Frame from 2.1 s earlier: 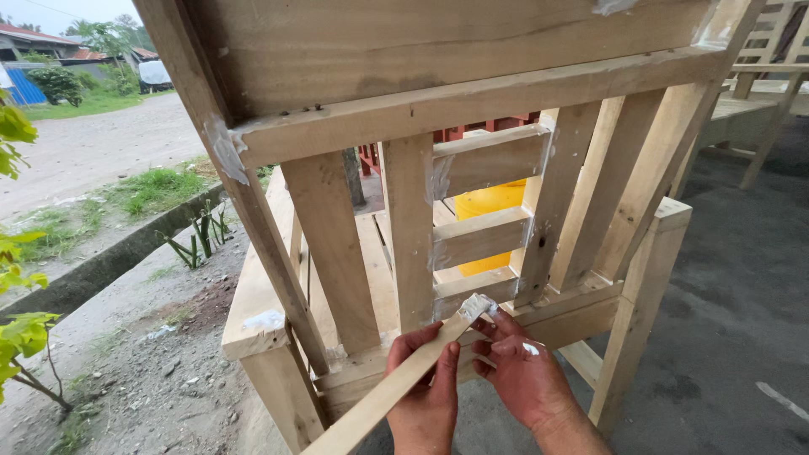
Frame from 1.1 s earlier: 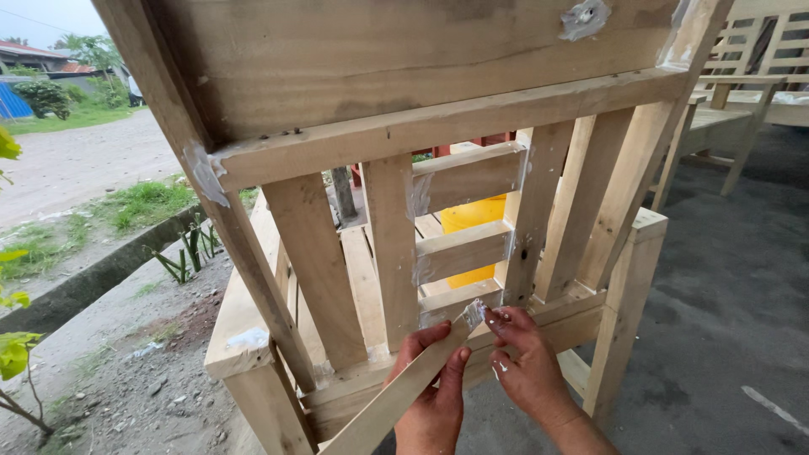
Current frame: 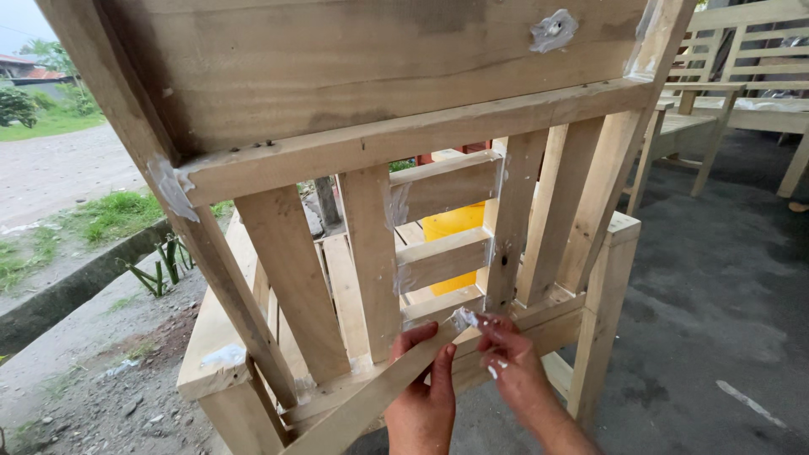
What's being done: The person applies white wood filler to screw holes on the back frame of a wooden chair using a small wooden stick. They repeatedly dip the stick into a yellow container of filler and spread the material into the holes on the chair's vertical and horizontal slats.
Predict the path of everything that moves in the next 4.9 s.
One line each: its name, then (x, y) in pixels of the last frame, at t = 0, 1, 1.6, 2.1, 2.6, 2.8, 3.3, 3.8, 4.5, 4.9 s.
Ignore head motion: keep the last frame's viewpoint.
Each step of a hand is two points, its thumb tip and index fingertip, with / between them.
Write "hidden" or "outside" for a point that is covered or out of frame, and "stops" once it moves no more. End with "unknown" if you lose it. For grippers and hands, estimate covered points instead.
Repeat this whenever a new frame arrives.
long flat wooden stick: (369, 402) (310, 445) outside outside outside outside outside outside outside outside
left hand: (449, 348)/(433, 330) (380, 373)/(371, 355) (350, 385)/(339, 369) (329, 399)/(319, 382) (306, 411)/(295, 393) (307, 407)/(296, 389) (297, 414)/(291, 397) (339, 414)/(327, 397) (344, 432)/(352, 419) outside/(380, 442)
right hand: (483, 360)/(473, 326) (461, 379)/(451, 357) (415, 382)/(406, 361) (391, 397)/(398, 381) (389, 395)/(381, 362) (386, 398)/(367, 370) (397, 406)/(388, 380) (402, 414)/(377, 378) (396, 425)/(366, 394) (409, 412)/(385, 379)

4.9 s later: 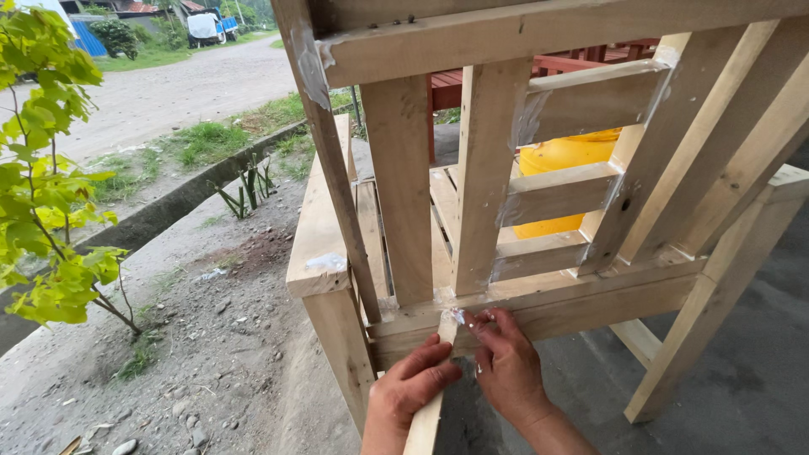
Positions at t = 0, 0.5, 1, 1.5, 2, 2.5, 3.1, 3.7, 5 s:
long flat wooden stick: (429, 411) (438, 409) (423, 402) (423, 369) (394, 308) (539, 216) outside hidden (531, 43)
left hand: (448, 393)/(460, 369) (459, 393)/(473, 371) (456, 361)/(466, 346) (524, 324)/(507, 298) (620, 235)/(585, 213) (728, 167)/(660, 150) outside unknown
right hand: (484, 349)/(463, 314) (498, 338)/(470, 314) (511, 328)/(499, 303) (552, 297)/(540, 268) (647, 217)/(623, 192) (720, 154)/(692, 120) outside unknown

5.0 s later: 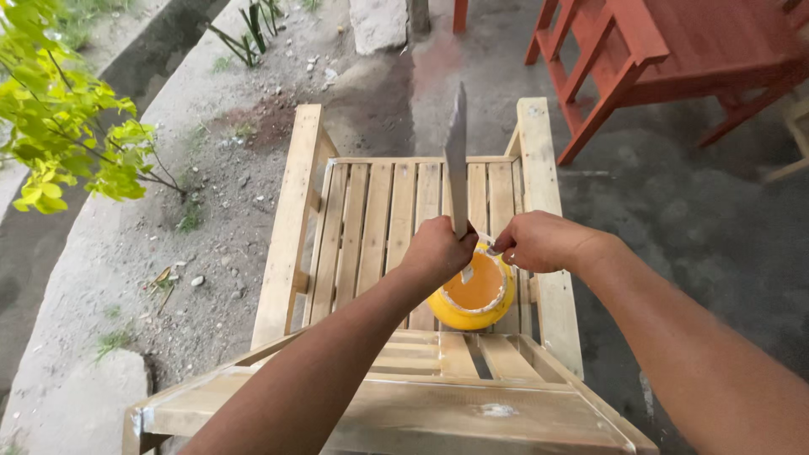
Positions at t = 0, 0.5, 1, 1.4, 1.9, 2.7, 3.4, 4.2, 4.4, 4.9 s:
long flat wooden stick: (458, 190) (470, 240) (497, 272) (494, 262) (444, 241) (432, 222) (397, 203) (380, 190) (387, 183) (393, 177)
left hand: (473, 237)/(470, 240) (466, 270)/(467, 266) (472, 279)/(483, 274) (489, 287)/(485, 283) (464, 265)/(458, 269) (452, 240)/(446, 244) (427, 221)/(427, 225) (409, 200)/(415, 205) (409, 188)/(409, 189) (410, 178)/(414, 178)
right hand: (512, 260)/(500, 253) (503, 271)/(488, 264) (507, 282)/(500, 286) (516, 285)/(499, 283) (519, 284)/(504, 279) (516, 278)/(498, 274) (519, 272)/(501, 264) (518, 276)/(491, 265) (516, 276)/(494, 268) (484, 262)/(485, 259)

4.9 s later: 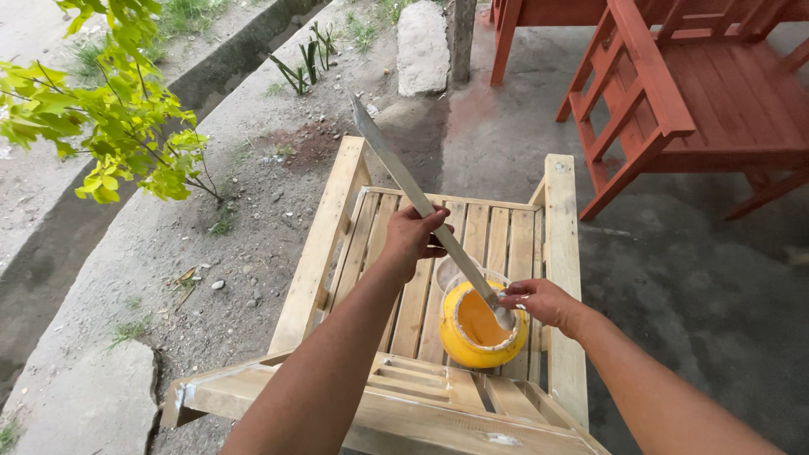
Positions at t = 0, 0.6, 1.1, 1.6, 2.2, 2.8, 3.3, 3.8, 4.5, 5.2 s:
long flat wooden stick: (426, 210) (431, 199) (407, 197) (393, 202) (372, 213) (361, 240) (271, 286) (227, 443) (270, 433) (357, 415)
left hand: (442, 213)/(445, 213) (477, 264)/(478, 265) (468, 253)/(470, 256) (465, 252)/(470, 252) (460, 240)/(461, 239) (434, 242)/(445, 237) (396, 298)/(406, 285) (350, 438)/(356, 424) (375, 440)/(384, 428) (410, 418)/(410, 403)
right hand: (501, 301)/(502, 299) (492, 295)/(488, 291) (530, 319)/(504, 308) (534, 315)/(511, 302) (534, 267)/(520, 257) (549, 299)/(523, 242) (518, 409)/(499, 324) outside outside outside/(471, 416)

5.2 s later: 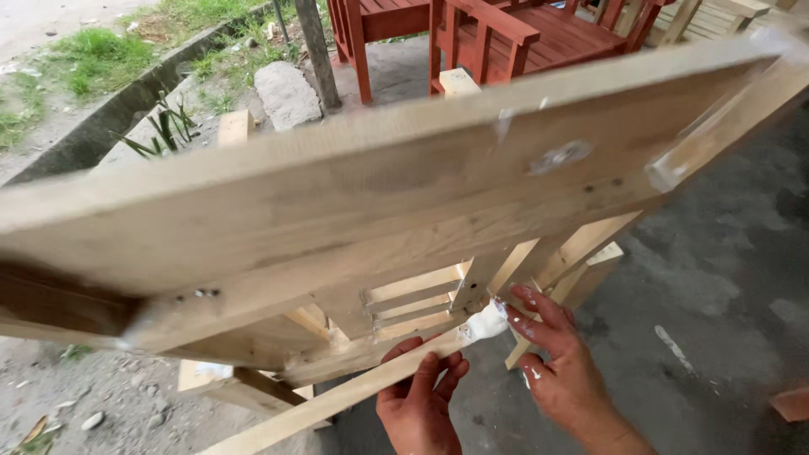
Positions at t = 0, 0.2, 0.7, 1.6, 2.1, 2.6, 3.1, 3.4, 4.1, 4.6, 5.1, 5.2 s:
long flat wooden stick: (354, 392) (373, 376) (382, 360) (356, 343) (362, 342) (356, 343) (373, 345) (377, 345) (391, 335) (379, 346) stops
left hand: (427, 354)/(417, 341) (439, 349)/(426, 334) (449, 329)/(436, 319) (438, 312)/(425, 309) (437, 314)/(425, 312) (436, 314)/(423, 312) (437, 318)/(423, 311) (441, 313)/(427, 306) (428, 319)/(416, 308) (436, 318)/(421, 306) stops
right hand: (524, 362)/(497, 307) (522, 351)/(504, 301) (515, 317)/(498, 274) (499, 284)/(497, 255) (504, 294)/(491, 271) (510, 300)/(486, 274) (512, 305)/(485, 281) (512, 300)/(482, 279) (500, 305)/(490, 275) (496, 296)/(490, 266) (507, 305)/(489, 281) (503, 301)/(479, 280)

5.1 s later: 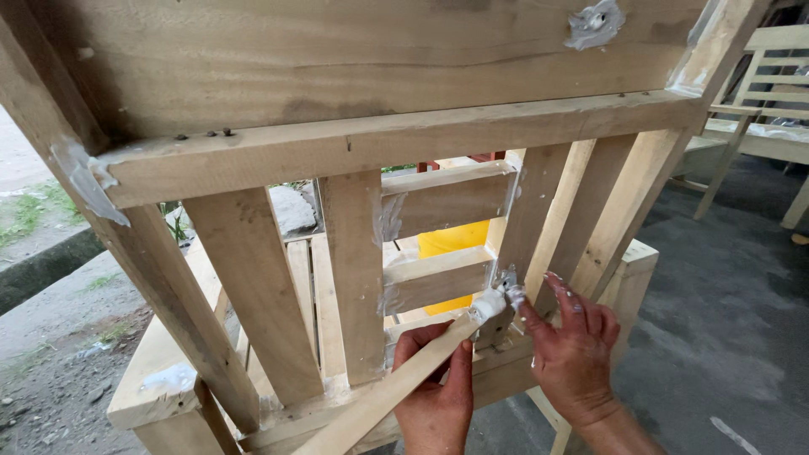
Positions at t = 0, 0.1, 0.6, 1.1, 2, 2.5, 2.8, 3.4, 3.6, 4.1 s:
left hand: (467, 342)/(447, 331) (465, 343)/(446, 332) (461, 345)/(442, 332) (453, 345)/(435, 332) (457, 347)/(438, 332) (456, 348)/(436, 334) (454, 347)/(435, 334) (453, 349)/(434, 336) (454, 353)/(434, 336) (452, 346)/(431, 336)
right hand: (542, 336)/(517, 303) (537, 331)/(505, 303) (535, 326)/(512, 302) (534, 330)/(509, 304) (544, 310)/(533, 282) (530, 326)/(509, 300) (527, 330)/(514, 301) (527, 297)/(513, 295) (529, 287)/(520, 288) (531, 331)/(524, 296)

